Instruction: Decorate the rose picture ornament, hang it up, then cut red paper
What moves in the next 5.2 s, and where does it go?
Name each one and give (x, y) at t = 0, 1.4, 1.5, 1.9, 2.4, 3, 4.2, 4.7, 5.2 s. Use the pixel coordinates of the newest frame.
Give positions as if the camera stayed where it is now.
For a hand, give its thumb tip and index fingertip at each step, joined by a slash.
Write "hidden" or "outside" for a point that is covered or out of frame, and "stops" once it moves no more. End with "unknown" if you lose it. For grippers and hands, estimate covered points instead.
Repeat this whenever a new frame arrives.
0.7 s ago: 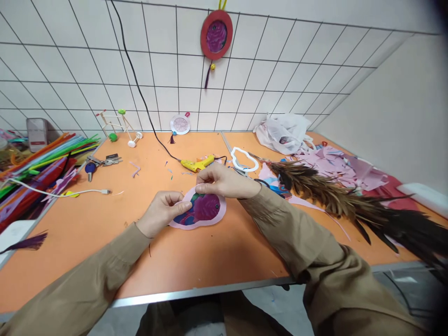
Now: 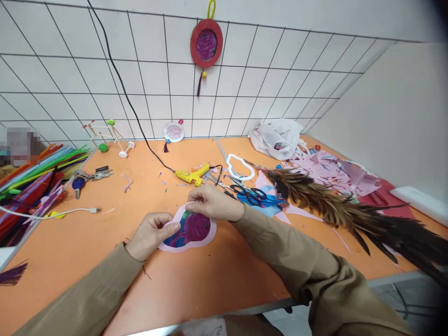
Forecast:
pink-framed rose picture ornament with tassel: (189, 229) (189, 230) (188, 229) (188, 229) (185, 223) (181, 227) (182, 192) (187, 183) (183, 196)
left hand: (184, 223)/(174, 235) (183, 227)/(174, 240) (182, 226)/(176, 238) (179, 221)/(174, 234) (181, 220)/(172, 232) (175, 220)/(169, 228) (182, 223)/(188, 214) (158, 200)/(188, 208) (173, 177)/(177, 183)
right hand: (185, 208)/(194, 212) (186, 220)/(191, 220) (186, 217)/(193, 217) (185, 217)/(194, 217) (188, 211)/(189, 211) (184, 207)/(180, 204) (190, 180)/(195, 182) (197, 172)/(201, 175) (189, 184)/(197, 188)

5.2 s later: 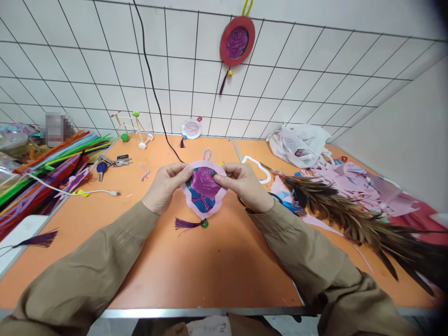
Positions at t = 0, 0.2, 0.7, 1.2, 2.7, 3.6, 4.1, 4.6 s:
pink-framed rose picture ornament with tassel: (204, 188) (199, 190) (194, 215) (188, 233) (197, 208) (199, 201) (199, 204) (198, 198)
left hand: (196, 168)/(197, 175) (196, 166)/(192, 178) (202, 189)/(192, 201) (211, 199)/(218, 202) (183, 187)/(192, 196) (190, 201)/(192, 199) (190, 203)/(192, 201) (185, 197)/(186, 200)
right hand: (211, 176)/(216, 182) (210, 179)/(214, 187) (205, 183)/(207, 185) (198, 193)/(196, 187) (202, 187)/(206, 192) (205, 181)/(208, 187) (204, 181)/(207, 187) (208, 178)/(211, 181)

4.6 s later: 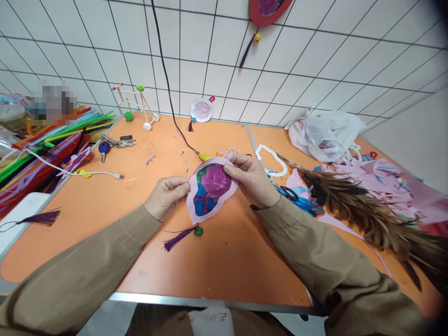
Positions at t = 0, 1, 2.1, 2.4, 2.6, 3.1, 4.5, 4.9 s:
pink-framed rose picture ornament with tassel: (211, 189) (215, 192) (214, 189) (209, 187) (204, 192) (201, 196) (212, 201) (213, 196)
left hand: (194, 186)/(194, 189) (201, 194)/(200, 188) (199, 192)/(203, 192) (193, 187)/(195, 188) (194, 188)/(197, 190) (194, 189)/(195, 191) (190, 194)/(196, 196) (190, 194)/(200, 195)
right hand: (223, 166)/(225, 169) (222, 165)/(223, 151) (230, 174)/(221, 179) (226, 179)/(217, 176) (217, 187)/(210, 184) (211, 192)/(200, 189) (217, 195)/(211, 192) (226, 192)/(222, 191)

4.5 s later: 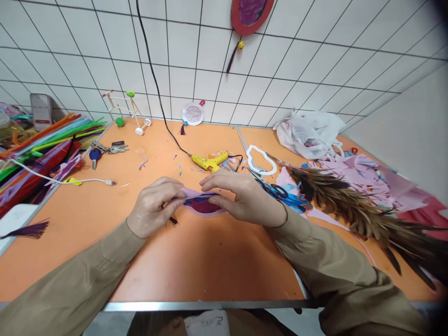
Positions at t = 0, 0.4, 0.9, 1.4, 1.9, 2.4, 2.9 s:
pink-framed rose picture ornament with tassel: (203, 203) (204, 198) (202, 198) (199, 217) (207, 202) (203, 198) (201, 199)
left hand: (183, 197)/(189, 199) (182, 197)/(192, 197) (183, 196)/(190, 198) (190, 205)/(193, 200) (174, 184)/(176, 185) (189, 192)/(182, 193) (179, 187)/(170, 176)
right hand: (208, 196)/(202, 194) (217, 193)/(213, 193) (215, 195)/(210, 195) (199, 203)/(195, 204) (205, 183)/(210, 184) (205, 186)/(207, 189) (205, 186)/(204, 192)

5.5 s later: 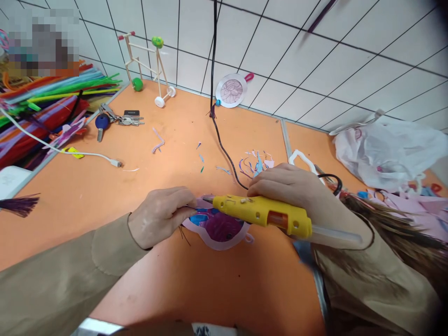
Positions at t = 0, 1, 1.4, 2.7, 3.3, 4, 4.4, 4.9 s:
yellow hot glue gun: (260, 213) (258, 224) (251, 225) (251, 222) (252, 220) (251, 218) (259, 218) (255, 217)
left hand: (195, 204)/(201, 208) (193, 202)/(196, 209) (194, 201)/(195, 209) (190, 200)/(193, 209) (191, 201)/(193, 210) (191, 200)/(193, 211) (191, 200)/(190, 208) (193, 201)/(190, 207)
right hand: (253, 207)/(254, 204) (268, 203)/(265, 210) (261, 200)/(262, 212) (264, 196)/(265, 209) (263, 196)/(264, 208) (262, 194)/(264, 207) (267, 196)/(272, 207) (259, 191)/(261, 201)

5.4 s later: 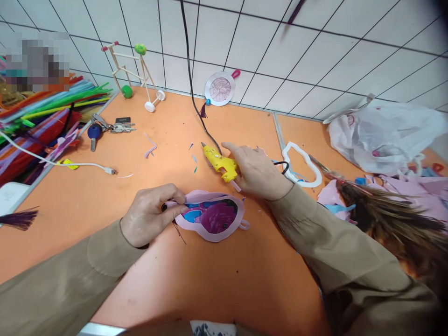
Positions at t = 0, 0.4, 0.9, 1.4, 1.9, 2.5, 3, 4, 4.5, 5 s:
pink-framed rose picture ornament with tassel: (211, 216) (208, 216) (207, 218) (208, 221) (207, 225) (206, 223) (208, 217) (208, 216) (209, 221) (206, 211)
left hand: (185, 203)/(183, 209) (186, 203)/(184, 209) (186, 204)/(186, 208) (189, 206)/(187, 206) (193, 206)/(193, 214) (198, 207)/(189, 216) (192, 198)/(181, 214) (202, 212)/(200, 220) (205, 210)/(206, 218) (205, 204)/(203, 213)
right hand: (235, 168)/(224, 146) (210, 214)/(206, 185) (198, 208)/(209, 213) (199, 202)/(220, 214) (193, 207)/(218, 218) (199, 205)/(205, 216) (210, 196)/(222, 205) (204, 203)/(203, 209) (201, 199)/(218, 203) (207, 200)/(217, 207)

